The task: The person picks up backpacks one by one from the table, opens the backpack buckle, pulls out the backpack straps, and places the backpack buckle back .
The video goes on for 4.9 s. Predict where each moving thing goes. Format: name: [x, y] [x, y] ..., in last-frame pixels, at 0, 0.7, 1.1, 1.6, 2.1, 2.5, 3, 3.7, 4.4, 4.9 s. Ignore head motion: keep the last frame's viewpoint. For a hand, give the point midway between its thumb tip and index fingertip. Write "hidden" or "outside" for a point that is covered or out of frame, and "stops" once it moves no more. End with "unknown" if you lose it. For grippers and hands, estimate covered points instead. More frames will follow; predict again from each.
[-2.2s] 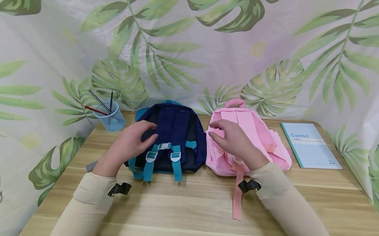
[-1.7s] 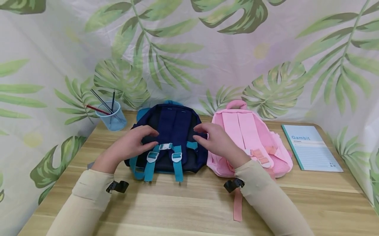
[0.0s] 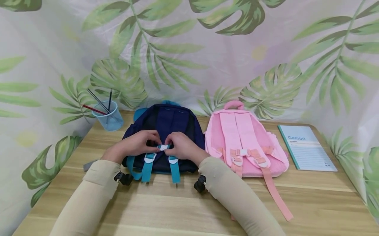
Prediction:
navy backpack's teal chest strap with white buckle: [163, 147] [163, 148] [163, 147] [164, 145] [163, 146] [162, 146] [163, 146] [159, 144] [158, 140] [157, 136]
left hand: [155, 149] [155, 148] [155, 148] [154, 147] [154, 147] [154, 147] [154, 147] [151, 145] [150, 141] [148, 138]
right hand: [160, 148] [161, 148] [161, 147] [163, 145] [163, 142] [165, 145] [168, 147] [166, 145] [160, 143] [158, 143]

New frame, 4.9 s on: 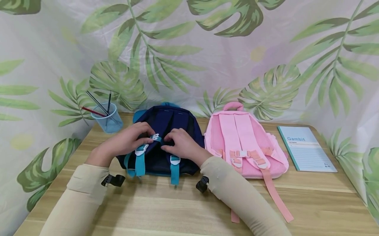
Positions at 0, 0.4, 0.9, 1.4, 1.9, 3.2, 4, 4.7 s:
right hand: [157, 144] [156, 143] [156, 140] [158, 134] [159, 134] [151, 136] [155, 135] [159, 136]

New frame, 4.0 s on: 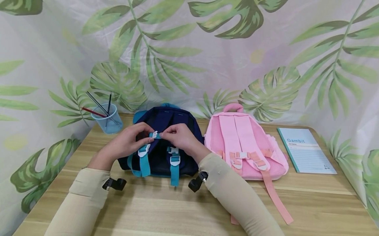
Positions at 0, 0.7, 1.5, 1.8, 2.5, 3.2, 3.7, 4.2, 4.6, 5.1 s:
left hand: [147, 137] [148, 137] [149, 138] [149, 139] [149, 142] [148, 144] [148, 145] [150, 137] stops

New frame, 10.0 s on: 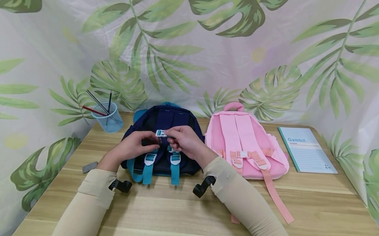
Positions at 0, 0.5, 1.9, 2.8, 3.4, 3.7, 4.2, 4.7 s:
left hand: [153, 144] [153, 135] [153, 136] [152, 136] [153, 136] [153, 136] [156, 141] [156, 144]

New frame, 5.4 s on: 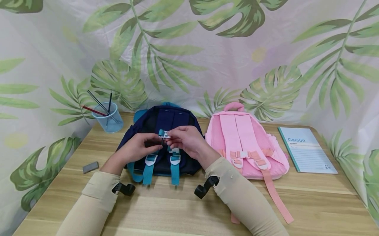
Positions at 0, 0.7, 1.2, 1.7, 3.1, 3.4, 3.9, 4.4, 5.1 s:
navy backpack's teal chest strap with white buckle: [164, 134] [165, 133] [165, 131] [165, 131] [167, 131] [168, 130] [169, 131] [170, 131] [184, 136]
left hand: [156, 145] [157, 145] [157, 145] [154, 131] [156, 134] [156, 145] [155, 148] stops
right hand: [161, 134] [162, 131] [162, 129] [162, 130] [162, 131] [163, 130] [165, 130] [166, 130] [180, 135]

